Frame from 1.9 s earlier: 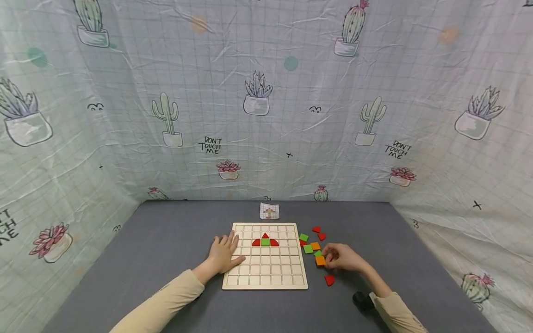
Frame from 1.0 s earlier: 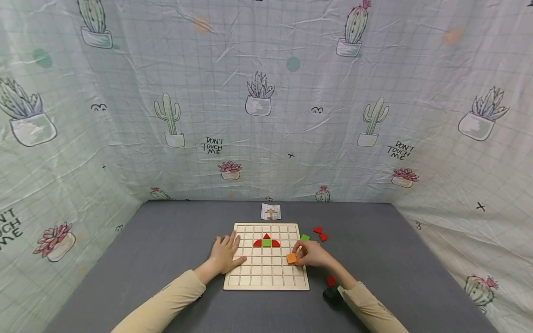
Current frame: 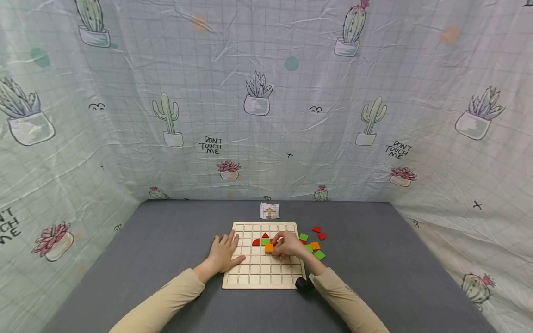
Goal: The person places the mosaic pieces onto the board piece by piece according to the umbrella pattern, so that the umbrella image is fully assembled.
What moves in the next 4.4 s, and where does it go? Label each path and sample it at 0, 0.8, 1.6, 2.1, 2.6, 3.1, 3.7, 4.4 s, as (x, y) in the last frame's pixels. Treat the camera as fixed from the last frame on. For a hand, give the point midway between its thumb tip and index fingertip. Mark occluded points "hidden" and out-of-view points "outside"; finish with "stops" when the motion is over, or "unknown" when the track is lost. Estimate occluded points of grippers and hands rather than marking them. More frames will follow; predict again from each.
right hand: (271, 251) (267, 252) (266, 251) (274, 249) (297, 245) (310, 245) (309, 251) (309, 250)

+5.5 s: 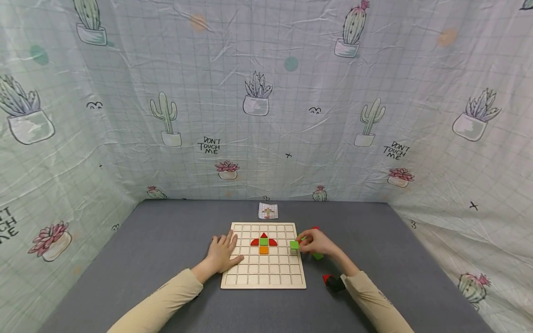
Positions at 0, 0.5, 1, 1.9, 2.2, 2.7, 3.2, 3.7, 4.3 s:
green square tile: (295, 245) (280, 249) (265, 249) (254, 249) stops
right hand: (296, 247) (281, 251) (267, 252) (255, 252) (254, 252) (254, 251) (263, 248) (278, 248) (305, 252)

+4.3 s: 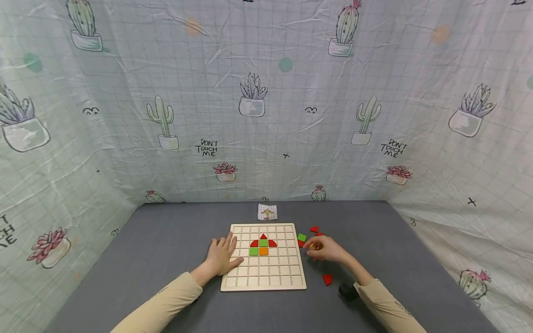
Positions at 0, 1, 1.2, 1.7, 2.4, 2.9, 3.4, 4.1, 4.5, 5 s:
green square tile: hidden (318, 255) (317, 257) (317, 257) (315, 255) (308, 254) (296, 252) (280, 250) (275, 250) (274, 251)
right hand: (304, 252) (320, 257) (320, 259) (320, 260) (317, 257) (311, 256) (298, 255) (282, 253) (276, 253) (275, 253)

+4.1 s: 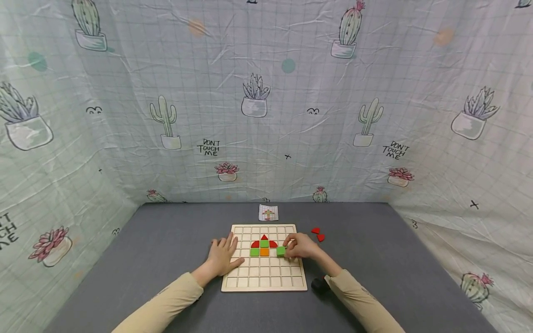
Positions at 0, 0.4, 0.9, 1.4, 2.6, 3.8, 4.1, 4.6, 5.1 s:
right hand: (283, 253) (277, 253) (275, 253) (276, 253) (292, 249) (300, 244) (302, 249) (305, 254) (306, 254)

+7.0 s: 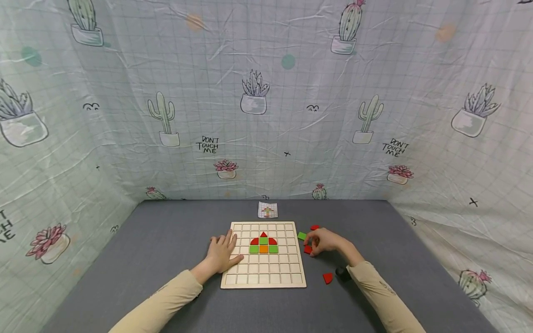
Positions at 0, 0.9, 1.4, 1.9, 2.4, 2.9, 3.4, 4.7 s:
red quarter-circle tile: (308, 249) (296, 246) (288, 246) (285, 248) stops
right hand: (306, 252) (295, 248) (287, 249) (282, 250) (281, 251) (284, 248) (299, 257) (325, 281)

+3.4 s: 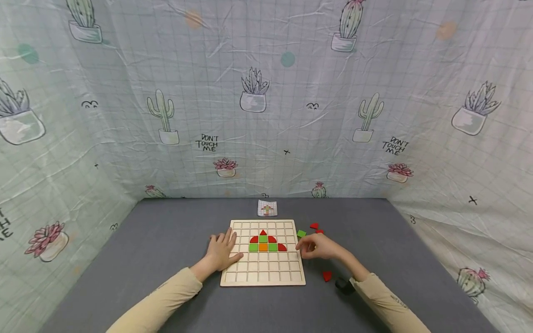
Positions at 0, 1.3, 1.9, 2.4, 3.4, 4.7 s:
red quarter-circle tile: (327, 276) (327, 276) (321, 273) (320, 273) (306, 263) (254, 242)
right hand: (298, 255) (325, 279) (322, 275) (319, 277) (302, 266) (251, 247)

